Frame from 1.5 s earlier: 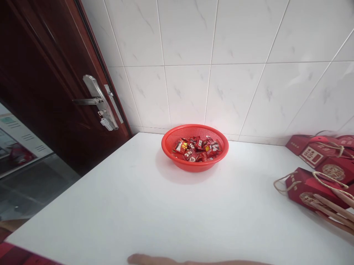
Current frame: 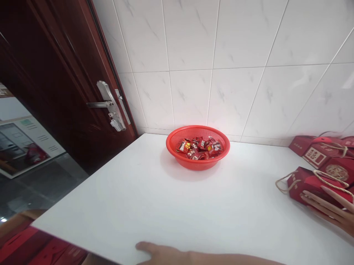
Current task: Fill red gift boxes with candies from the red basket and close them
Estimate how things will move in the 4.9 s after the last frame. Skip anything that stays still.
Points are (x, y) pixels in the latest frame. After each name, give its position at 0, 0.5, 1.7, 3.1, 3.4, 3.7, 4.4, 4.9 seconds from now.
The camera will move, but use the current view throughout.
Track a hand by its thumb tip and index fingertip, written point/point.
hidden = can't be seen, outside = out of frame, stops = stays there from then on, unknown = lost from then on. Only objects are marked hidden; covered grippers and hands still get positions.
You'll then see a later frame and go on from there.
red gift box with red cord handles: hidden hidden (191, 189) (194, 190) (195, 193) (194, 195) (201, 197) (204, 190)

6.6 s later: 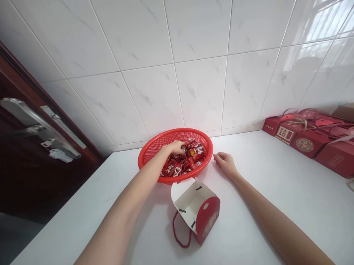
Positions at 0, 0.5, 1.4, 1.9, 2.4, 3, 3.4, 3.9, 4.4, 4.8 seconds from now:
left hand: (184, 156)/(187, 146) (183, 154)/(181, 153) (184, 152)/(183, 149) (184, 152)/(183, 150) (185, 142)/(190, 136) (184, 167)/(189, 159) (188, 169)/(188, 157) (189, 169)/(187, 155) (188, 167)/(185, 160) (190, 165)/(186, 160)

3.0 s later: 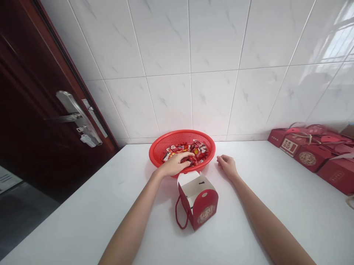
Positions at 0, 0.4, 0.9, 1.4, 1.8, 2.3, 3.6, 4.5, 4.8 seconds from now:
handful of red wrapped candies: hidden hidden hidden (186, 157) (188, 156) (188, 157) (191, 153) (199, 155) (203, 155)
left hand: (190, 162)/(195, 156) (193, 164)/(194, 155) (194, 164)/(193, 153) (194, 163)/(191, 157) (195, 161)/(192, 157) (195, 161)/(192, 157) (199, 161)/(197, 146) (192, 157)/(198, 144) (205, 158)/(199, 142)
right hand: (216, 154)/(218, 163) (216, 154)/(218, 163) (215, 154)/(218, 163) (215, 154)/(218, 163) (215, 154)/(218, 163) (215, 154)/(218, 163) (193, 150)/(197, 152) (203, 145)/(207, 152) (205, 144)/(208, 154)

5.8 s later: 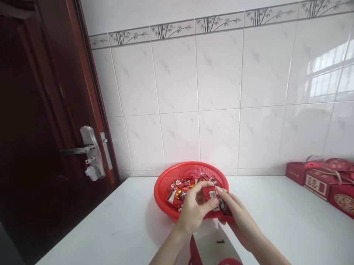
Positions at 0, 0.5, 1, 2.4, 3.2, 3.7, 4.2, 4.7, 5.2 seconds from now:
handful of red wrapped candies: (215, 200) (217, 200) (219, 198) (223, 199) (224, 197) stops
left hand: (222, 200)/(215, 188) (216, 193)/(210, 182) (214, 195)/(210, 181) (201, 189)/(202, 184) (202, 209)/(200, 204) (204, 189)/(203, 184) (204, 187)/(203, 183) (197, 188)/(197, 183) (199, 187)/(196, 190)
right hand: (216, 189)/(213, 197) (219, 185)/(215, 196) (217, 188)/(210, 194) (218, 192)/(217, 193) (220, 191)/(220, 194) (220, 191)/(221, 193) (222, 191)/(224, 188) (220, 192)/(225, 190) (221, 191)/(226, 190)

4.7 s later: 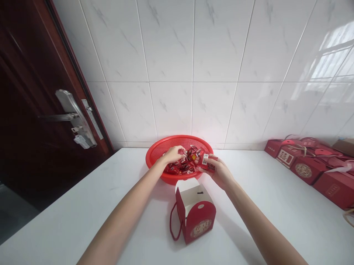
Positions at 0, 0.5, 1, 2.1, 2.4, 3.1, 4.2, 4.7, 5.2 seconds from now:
handful of red wrapped candies: (207, 162) (208, 161) (214, 159) (214, 159) (213, 159) (214, 158) (212, 153) stops
right hand: (203, 158)/(207, 157) (204, 157)/(208, 157) (210, 155)/(216, 156) (210, 156)/(215, 157) (210, 156)/(215, 156) (209, 156)/(214, 157) (208, 152)/(212, 154) (208, 154)/(209, 153) (208, 153)/(209, 153)

